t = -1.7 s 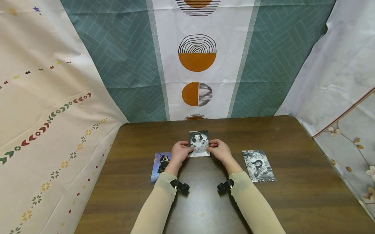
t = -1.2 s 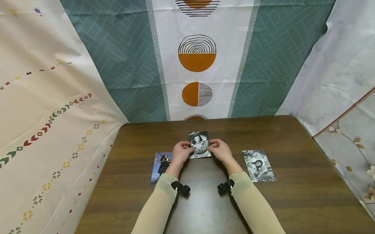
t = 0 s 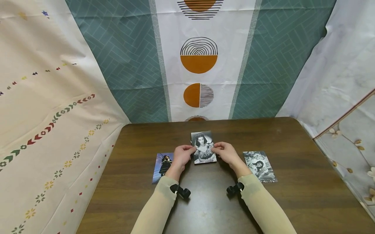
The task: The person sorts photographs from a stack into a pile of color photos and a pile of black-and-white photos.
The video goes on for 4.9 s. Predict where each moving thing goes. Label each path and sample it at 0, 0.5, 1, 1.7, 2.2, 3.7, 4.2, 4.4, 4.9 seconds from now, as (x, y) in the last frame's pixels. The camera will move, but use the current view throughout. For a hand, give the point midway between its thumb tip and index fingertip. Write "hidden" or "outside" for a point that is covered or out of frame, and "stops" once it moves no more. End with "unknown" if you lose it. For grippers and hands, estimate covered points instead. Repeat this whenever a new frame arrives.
black-and-white portrait photo of a woman: (204, 147) (208, 149) (225, 152) (252, 160) (260, 164) stops
left hand: (194, 148) (198, 150) (215, 154) (241, 160) (249, 168) (249, 167) (249, 167) (247, 163) (232, 157)
right hand: (211, 148) (215, 149) (232, 150) (260, 159) (268, 162) (269, 165) (269, 163) (268, 161) (247, 151)

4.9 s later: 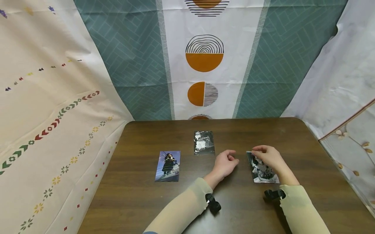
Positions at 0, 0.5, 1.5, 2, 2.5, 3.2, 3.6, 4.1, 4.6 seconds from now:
dark black-and-white photo with white patches: (204, 143) (204, 143) (204, 142) (204, 142) (204, 140) (204, 142) (204, 142) (211, 143) (220, 148)
left hand: (236, 157) (206, 149) (194, 146) (194, 146) (194, 147) (194, 147) (194, 146) (199, 148) (208, 153)
right hand: (251, 151) (222, 146) (212, 144) (211, 144) (212, 145) (213, 146) (213, 146) (219, 146) (229, 149)

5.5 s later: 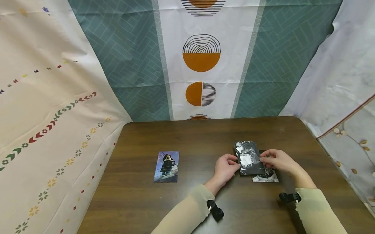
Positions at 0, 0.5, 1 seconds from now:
dark black-and-white photo with white patches: (249, 158) (261, 164) (262, 165)
left hand: (237, 164) (249, 169) (250, 170)
right hand: (259, 159) (272, 165) (273, 166)

